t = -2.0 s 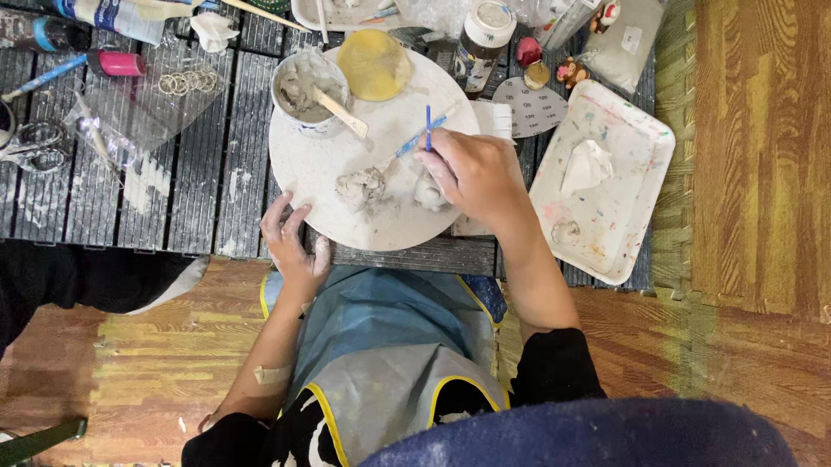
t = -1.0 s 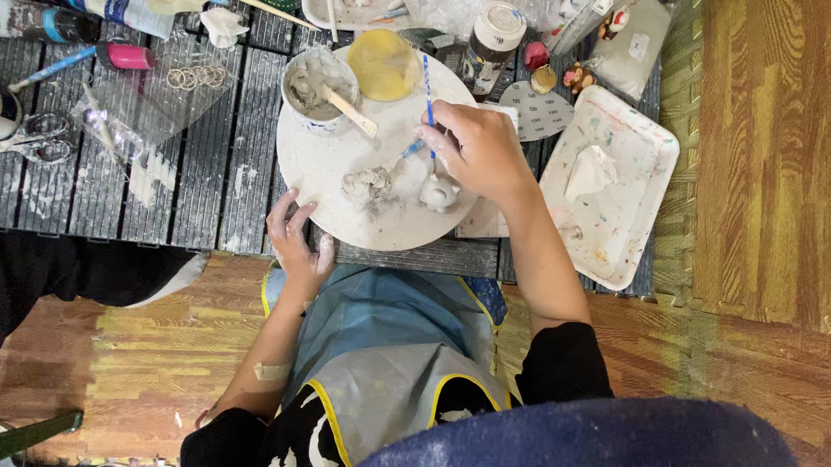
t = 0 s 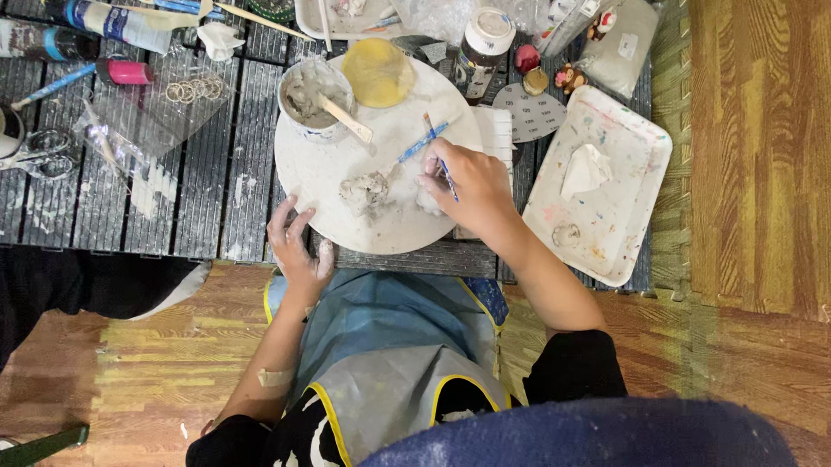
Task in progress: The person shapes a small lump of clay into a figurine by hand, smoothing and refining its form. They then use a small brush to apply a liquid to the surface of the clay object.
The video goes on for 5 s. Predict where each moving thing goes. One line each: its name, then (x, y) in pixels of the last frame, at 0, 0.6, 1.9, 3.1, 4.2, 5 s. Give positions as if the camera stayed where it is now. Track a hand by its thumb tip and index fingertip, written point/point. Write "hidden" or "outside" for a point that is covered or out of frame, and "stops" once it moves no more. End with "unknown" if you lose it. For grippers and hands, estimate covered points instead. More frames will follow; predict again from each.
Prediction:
thin dark blue paintbrush: (441, 161) (452, 164) (459, 154) (481, 150) (528, 235) (515, 220)
left hand: (329, 235)/(309, 211) (329, 235)/(310, 209) (330, 234)/(311, 210) (331, 232)/(313, 208) (285, 227)/(272, 184) (312, 228)/(280, 187)
right hand: (422, 179)/(432, 168) (432, 170)/(442, 159) (456, 160)/(451, 163) (474, 169)/(478, 173) (524, 247)/(516, 220) (530, 220)/(523, 215)

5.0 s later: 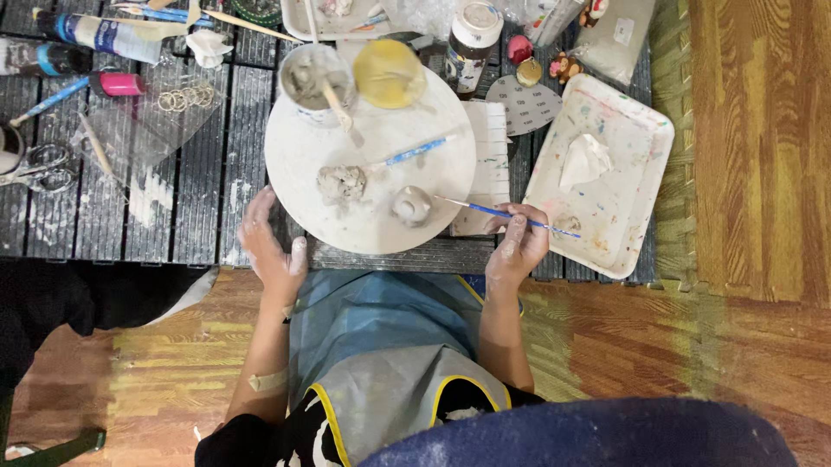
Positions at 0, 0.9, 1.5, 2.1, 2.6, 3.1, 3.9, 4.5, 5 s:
thin dark blue paintbrush: (506, 215) (437, 226) (444, 215) (437, 232) (451, 222) (518, 211) (489, 166) (494, 162) (482, 173)
round white turntable: (370, 154) (356, 164) (354, 160) (353, 160) (352, 159) (352, 158) (361, 158) stops
rough lump of grey clay: (341, 184) (315, 165) (312, 172) (309, 172) (309, 172) (375, 205) (395, 199) stops
left hand: (303, 233)/(269, 193) (326, 197)/(299, 165) (329, 188)/(297, 154) (328, 187)/(298, 156) (326, 189)/(296, 156) (373, 254)/(361, 210) (390, 252)/(372, 223) (391, 250)/(377, 205) (389, 253)/(379, 205)
right hand: (521, 215)/(514, 210) (459, 224)/(450, 221) (463, 216)/(456, 210) (452, 233)/(444, 230) (461, 220)/(453, 219) (523, 213)/(527, 208) (486, 159)/(493, 160) (496, 158)/(498, 157) (472, 162)/(475, 164)

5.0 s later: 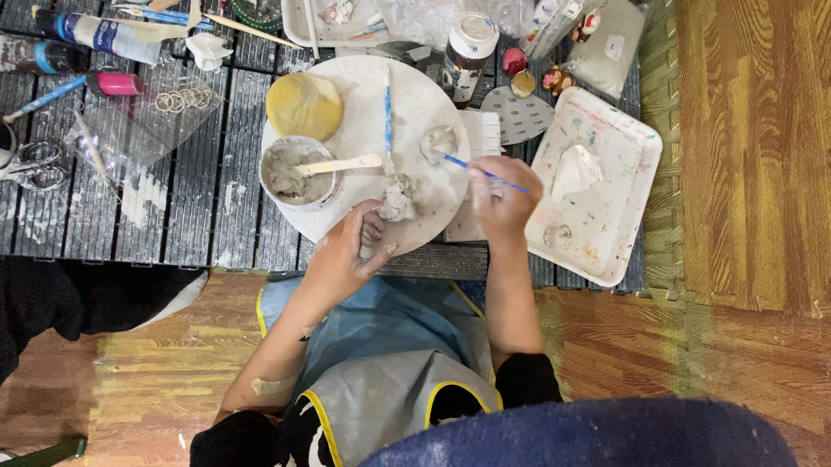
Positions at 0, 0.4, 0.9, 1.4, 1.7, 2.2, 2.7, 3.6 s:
thin dark blue paintbrush: (483, 174) (485, 152) (497, 134) (543, 156) (543, 171) (473, 195) (440, 218) (356, 191)
rough lump of grey clay: (396, 198) (396, 198) (396, 199) (383, 203) (376, 202) (367, 201) (367, 201) hidden
left hand: (389, 252)/(380, 204) (392, 249)/(381, 205) (389, 251)/(382, 207) (379, 246)/(364, 203) (369, 237)/(355, 196) (371, 244)/(370, 238) (405, 229)/(415, 209) (353, 208)/(358, 195)
right hand: (473, 163)/(476, 165) (476, 142)/(478, 143) (495, 130)/(490, 130) (564, 152)/(558, 150) (560, 164)/(558, 165) (487, 190)/(486, 188) (433, 223)/(439, 213) (422, 212)/(421, 205)

